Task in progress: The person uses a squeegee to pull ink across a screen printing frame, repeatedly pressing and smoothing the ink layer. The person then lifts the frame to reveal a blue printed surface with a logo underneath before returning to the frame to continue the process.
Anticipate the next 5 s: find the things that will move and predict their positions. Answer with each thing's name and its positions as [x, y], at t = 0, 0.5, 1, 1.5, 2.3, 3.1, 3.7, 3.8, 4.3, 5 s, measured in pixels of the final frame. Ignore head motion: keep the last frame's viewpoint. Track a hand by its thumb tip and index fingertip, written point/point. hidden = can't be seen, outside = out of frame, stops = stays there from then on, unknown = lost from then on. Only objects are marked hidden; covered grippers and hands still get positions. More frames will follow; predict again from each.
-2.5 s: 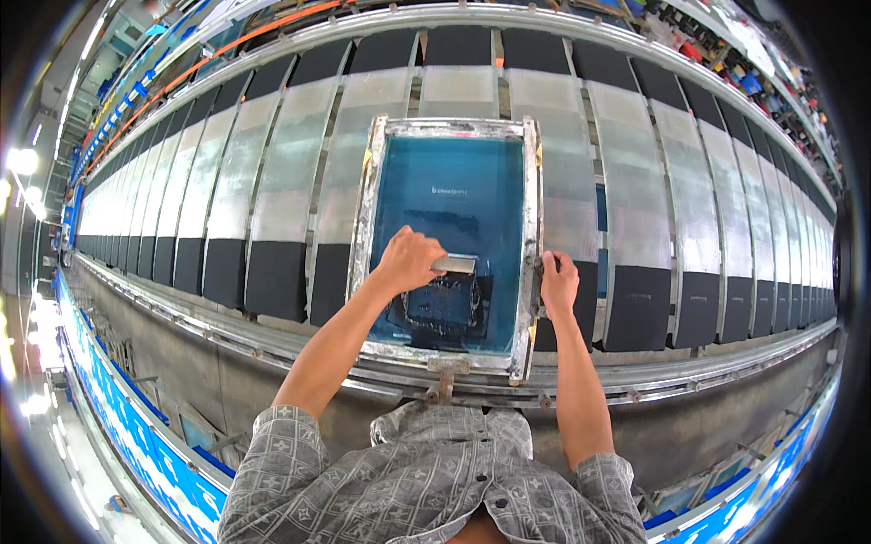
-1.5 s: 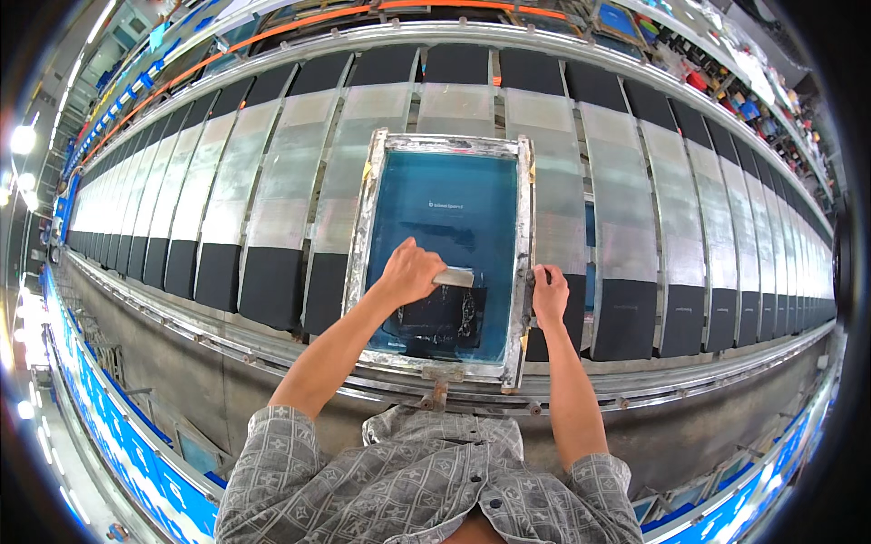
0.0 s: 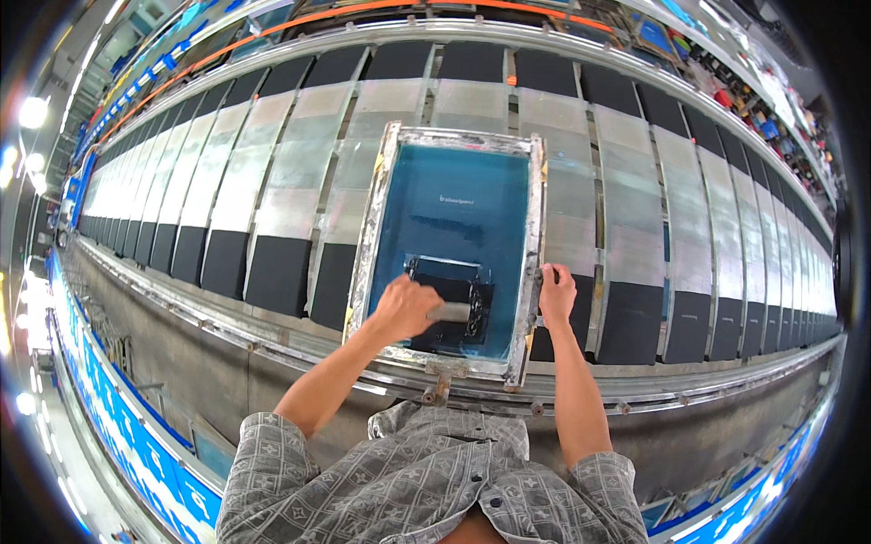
metal printing frame with teal mesh: [450, 246] [451, 249] [445, 247] [371, 237] [373, 239] [293, 225] [302, 231] [303, 230] [293, 228] [259, 226]
small ink-stained squeegee: [446, 311] [447, 335] [428, 339] [356, 319] [363, 268] [277, 305] [287, 290] [282, 300] [269, 304] [239, 251]
left hand: [432, 317]/[441, 302] [431, 336]/[441, 324] [411, 348]/[429, 326] [342, 322]/[351, 307] [350, 276]/[357, 265] [269, 312]/[274, 299] [274, 294]/[282, 284] [271, 298]/[279, 289] [260, 307]/[268, 294] [231, 256]/[234, 249]
right hand: [548, 265]/[548, 267] [546, 268]/[546, 270] [541, 254]/[542, 259] [461, 253]/[465, 256] [461, 254]/[466, 259] [364, 240]/[372, 243] [372, 244]/[378, 247] [372, 244]/[379, 245] [356, 230]/[367, 236] [309, 236]/[314, 241]

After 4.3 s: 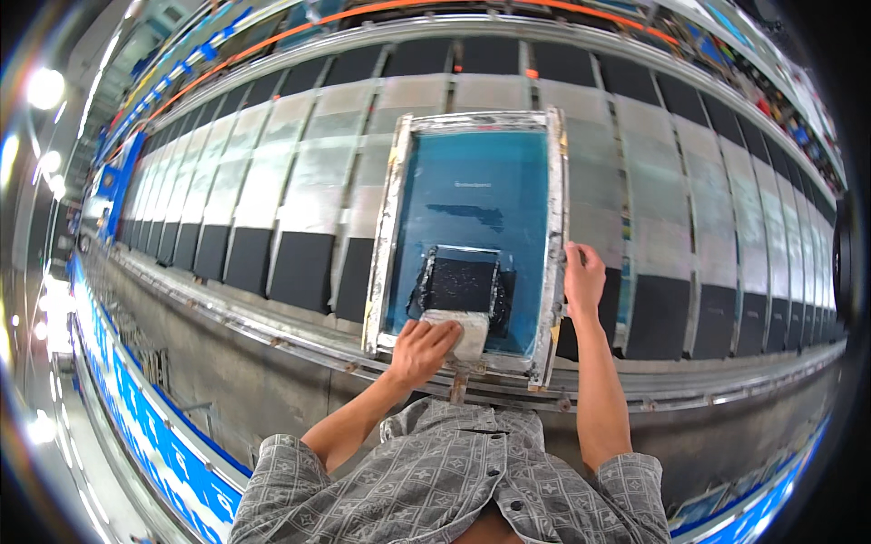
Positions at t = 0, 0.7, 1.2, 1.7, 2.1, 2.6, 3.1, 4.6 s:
metal printing frame with teal mesh: [471, 239] [399, 233] [401, 233] [384, 230] [329, 223] [335, 230] [332, 227] [283, 223]
small ink-stained squeegee: [455, 335] [387, 267] [381, 300] [357, 318] [306, 301] [320, 265] [318, 256] [257, 284]
left hand: [437, 339]/[454, 323] [373, 273]/[378, 263] [367, 300]/[375, 292] [341, 326]/[353, 308] [293, 306]/[301, 296] [307, 269]/[314, 261] [304, 266]/[314, 252] [248, 280]/[253, 277]
right hand: [567, 245]/[566, 252] [488, 249]/[487, 253] [491, 250]/[490, 254] [470, 237]/[470, 242] [402, 236]/[406, 240] [406, 242]/[409, 246] [405, 239]/[409, 242] [334, 231]/[339, 236]

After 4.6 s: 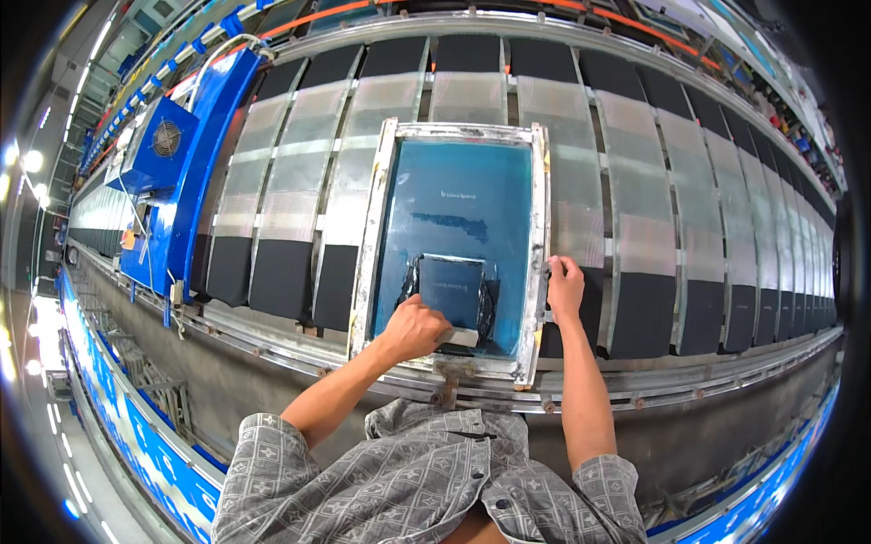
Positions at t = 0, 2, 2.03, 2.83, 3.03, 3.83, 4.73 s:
metal printing frame with teal mesh: [456, 246] [612, 377] [613, 379] [662, 399] [626, 409] [238, 532] [254, 501]
small ink-stained squeegee: [455, 336] [467, 418] [468, 419] [459, 416] [404, 434] outside outside
left hand: [436, 332]/[445, 326] [474, 422]/[467, 399] [471, 427]/[464, 403] [447, 432]/[451, 409] [389, 448]/[375, 426] outside outside
right hand: [552, 259]/[549, 263] [668, 432]/[668, 430] [662, 434]/[664, 432] [681, 478]/[679, 480] [671, 487]/[677, 483] [296, 516]/[288, 500] [245, 435]/[245, 431]

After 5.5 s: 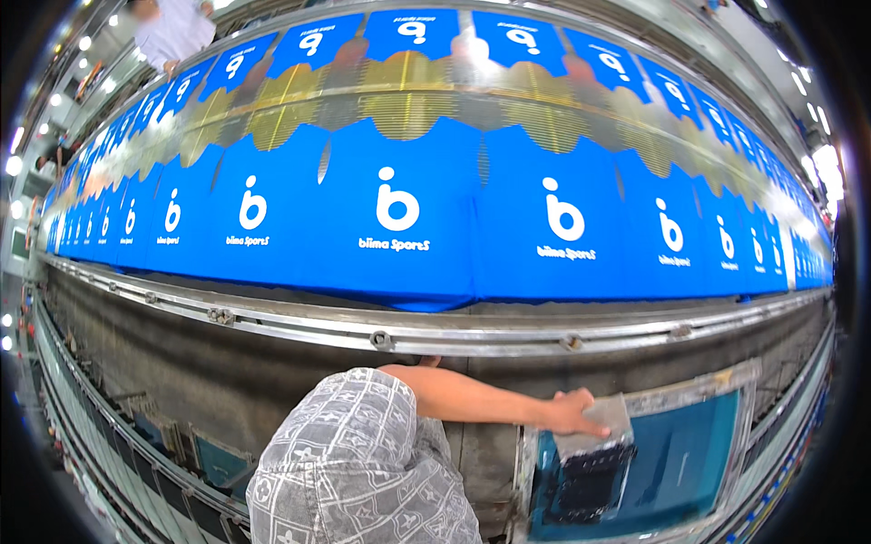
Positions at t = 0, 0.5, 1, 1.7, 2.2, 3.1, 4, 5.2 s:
metal printing frame with teal mesh: [640, 469] [680, 415] [695, 379] [704, 366] [699, 382] [701, 463] [724, 424] [720, 406]
small ink-stained squeegee: [593, 430] [609, 421] [631, 386] [631, 382] [633, 389] [636, 416] [667, 385] [665, 378]
left hand: [610, 435]/[591, 420] [621, 425]/[608, 433] [630, 404]/[623, 411] [628, 395]/[629, 395] [627, 394]/[628, 397] [636, 418]/[636, 418] [668, 383]/[662, 389] [667, 375]/[663, 382]
right hand: outside [673, 503]/[676, 503] [698, 471]/[702, 471] [707, 459]/[712, 459] [710, 461]/[715, 462] [671, 525]/[674, 526] outside [697, 518]/[697, 517]

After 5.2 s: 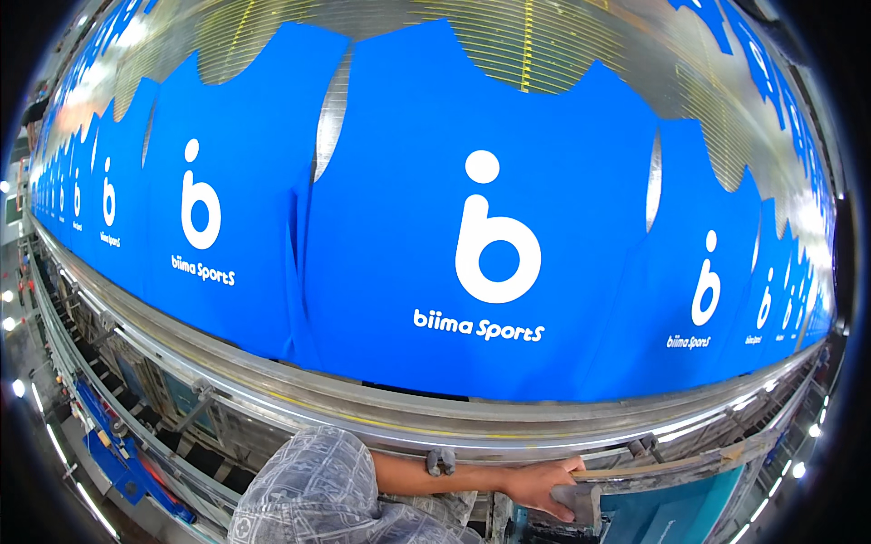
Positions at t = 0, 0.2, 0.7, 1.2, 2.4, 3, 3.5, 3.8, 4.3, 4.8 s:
metal printing frame with teal mesh: [640, 517] [620, 531] outside outside outside outside stops
small ink-stained squeegee: [572, 510] [555, 517] outside outside outside outside outside outside outside outside
left hand: [567, 520]/[572, 503] [555, 523]/[563, 503] outside outside outside outside outside outside outside outside
right hand: outside outside outside [173, 527]/[172, 519] [358, 542]/[358, 539] outside/[373, 539] stops

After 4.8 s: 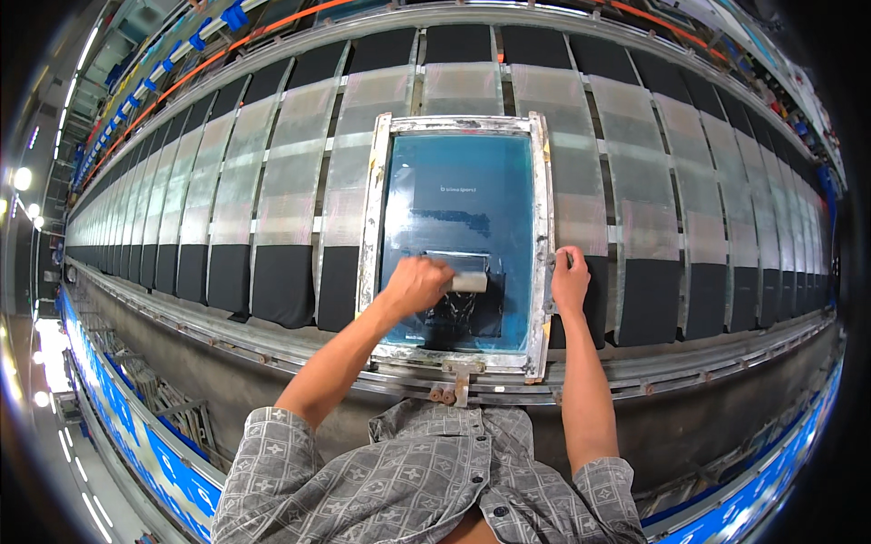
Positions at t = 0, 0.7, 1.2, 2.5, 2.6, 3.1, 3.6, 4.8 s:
metal printing frame with teal mesh: [457, 242] [456, 242] [383, 236] [375, 240] [374, 240] [304, 233] [306, 237] [262, 232]
small ink-stained squeegee: [463, 282] [464, 270] [380, 319] [371, 266] [366, 297] [295, 310] [301, 251] [256, 302]
left hand: [442, 287]/[448, 277] [447, 278]/[453, 264] [360, 324]/[368, 315] [358, 271]/[361, 259] [350, 304]/[361, 289] [284, 317]/[287, 305] [290, 258]/[290, 249] [245, 313]/[248, 297]
right hand: [561, 250]/[561, 251] [558, 249]/[560, 250] [483, 245]/[487, 245] [468, 242]/[474, 244] [470, 238]/[476, 240] [379, 241]/[387, 241] [378, 244]/[386, 247] [319, 236]/[328, 235]

